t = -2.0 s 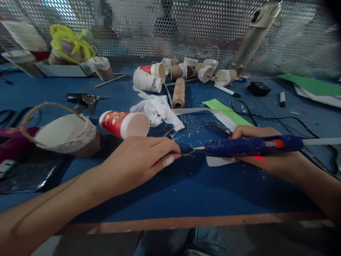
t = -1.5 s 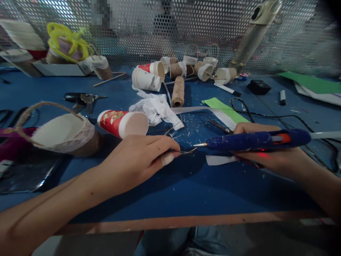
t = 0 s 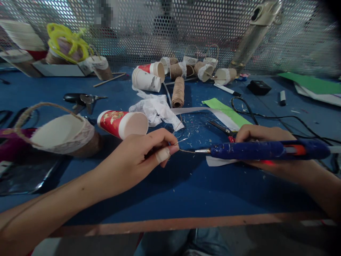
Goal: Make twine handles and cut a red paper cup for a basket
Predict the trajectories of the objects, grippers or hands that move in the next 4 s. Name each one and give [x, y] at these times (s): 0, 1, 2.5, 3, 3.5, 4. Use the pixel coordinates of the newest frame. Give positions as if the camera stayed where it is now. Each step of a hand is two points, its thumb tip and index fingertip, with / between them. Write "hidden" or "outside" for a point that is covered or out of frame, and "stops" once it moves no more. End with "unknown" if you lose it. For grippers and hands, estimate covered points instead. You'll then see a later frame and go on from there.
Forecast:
blue hot glue gun: [264, 151] [262, 157] [220, 157] [201, 143] stops
thin silver wire: [182, 140] [179, 137] [182, 141] [183, 145] [184, 146] [185, 148]
jute twine strand: [186, 151] [186, 146] [189, 148] [189, 152] [190, 154] [190, 158]
left hand: [174, 149]/[174, 153] [171, 145]/[172, 152] [167, 148]/[172, 150] [168, 152]/[175, 154] [175, 153]/[177, 155] [177, 157]/[178, 159]
right hand: [233, 157]/[240, 155] [242, 154]/[241, 151] [231, 149]/[218, 140] [199, 160]/[193, 149] [203, 157]/[194, 153] [201, 159]/[199, 160]

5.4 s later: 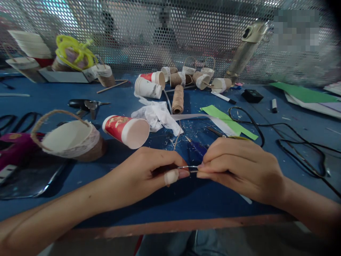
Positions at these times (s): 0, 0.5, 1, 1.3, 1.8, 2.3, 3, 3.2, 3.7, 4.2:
blue hot glue gun: [201, 149] [201, 149] [201, 149] [201, 149] [201, 149] [201, 149] [219, 156] [225, 147] [225, 152] [232, 146]
thin silver wire: [189, 167] [188, 167] [192, 168] [190, 165] [189, 164] [184, 152] [179, 141] [178, 139] [187, 155] [193, 154]
jute twine strand: [193, 171] [193, 172] [197, 175] [194, 171] [194, 170] [192, 161] [185, 148] [186, 149] [191, 161] [193, 159]
left hand: [186, 174]/[184, 181] [187, 176]/[188, 178] [185, 174]/[188, 179] [185, 171]/[188, 175] [184, 169]/[186, 176] [181, 158]/[177, 168] [171, 143]/[173, 153] [175, 149]/[174, 157] [188, 162]/[181, 173] [182, 162]/[182, 171]
right hand: [201, 177]/[205, 178] [202, 174]/[203, 177] [203, 182]/[209, 184] [200, 174]/[204, 178] [199, 175]/[202, 175] [217, 144]/[218, 148] [233, 159]/[217, 150] [237, 151]/[227, 144] [198, 159]/[205, 153] [201, 155]/[209, 150]

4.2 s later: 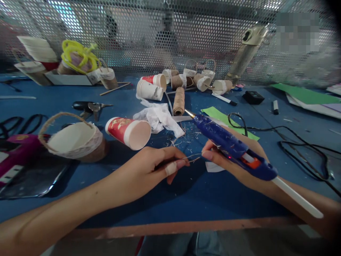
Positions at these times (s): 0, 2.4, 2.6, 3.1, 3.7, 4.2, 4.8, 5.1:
blue hot glue gun: [232, 147] hidden [249, 173] [249, 142] [274, 97] [245, 118] stops
thin silver wire: [194, 155] [188, 148] [189, 147] [192, 150] [195, 152] [192, 145] [187, 147] [189, 147]
left hand: [183, 163]/[183, 172] [180, 155]/[185, 169] [180, 155]/[184, 169] [185, 155]/[185, 173] [186, 158]/[186, 178] [182, 150]/[186, 168] [187, 152]/[184, 172] [190, 153]/[191, 170]

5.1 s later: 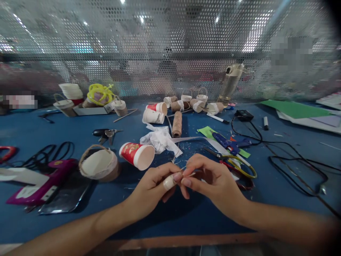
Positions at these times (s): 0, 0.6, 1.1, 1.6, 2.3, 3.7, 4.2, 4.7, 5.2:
thin silver wire: [182, 169] [186, 154] [185, 149] [189, 159] [193, 168] [194, 170] [195, 170] stops
jute twine strand: [188, 176] [215, 156] [196, 154] [194, 164] [195, 165] [194, 166] stops
left hand: [183, 174]/[185, 187] [180, 164]/[190, 169] [184, 158]/[190, 164] [185, 169]/[187, 174] [192, 176]/[187, 181] [192, 176]/[186, 183] [192, 176]/[187, 183] stops
right hand: [183, 183]/[188, 181] [240, 163]/[249, 167] [200, 166]/[203, 166] [202, 168]/[201, 169] [203, 168]/[204, 170] [202, 167]/[204, 171] [201, 167]/[203, 171] [200, 168]/[203, 172] [201, 168]/[203, 173]

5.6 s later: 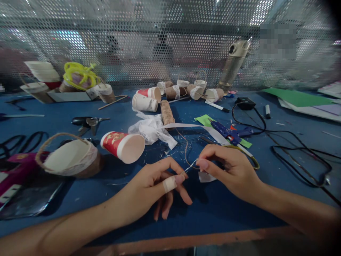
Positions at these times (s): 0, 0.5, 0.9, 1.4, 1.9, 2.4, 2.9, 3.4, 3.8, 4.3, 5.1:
thin silver wire: [190, 167] [191, 167] [190, 168] [191, 166] [191, 167] [189, 171] stops
left hand: [187, 175]/[182, 182] [187, 177]/[182, 184] [188, 175]/[182, 183] [187, 174]/[182, 182] [187, 174]/[182, 182] [188, 177]/[182, 185] [188, 177]/[182, 185] [188, 178]/[183, 186] stops
right hand: [197, 161]/[200, 168] [197, 162]/[202, 171] [200, 162]/[201, 168] [206, 165]/[200, 166] [207, 165]/[203, 164] [207, 165]/[196, 167] [206, 166]/[198, 163] [205, 164]/[197, 166] [203, 165]/[198, 166] [202, 166]/[199, 169] [201, 170]/[200, 171]

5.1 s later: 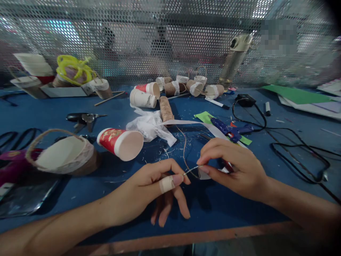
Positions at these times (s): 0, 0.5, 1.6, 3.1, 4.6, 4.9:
thin silver wire: [191, 170] [191, 170] [191, 169] [191, 169] [190, 164] [190, 163]
left hand: [187, 173]/[185, 186] [184, 173]/[185, 188] [184, 171]/[184, 186] [183, 172]/[183, 186] [183, 167]/[183, 181] [183, 166]/[183, 180]
right hand: [201, 167]/[200, 168] [201, 166]/[200, 168] [199, 167]/[200, 165] [200, 170]/[203, 165] [204, 158]/[211, 155] [203, 150]/[201, 151]

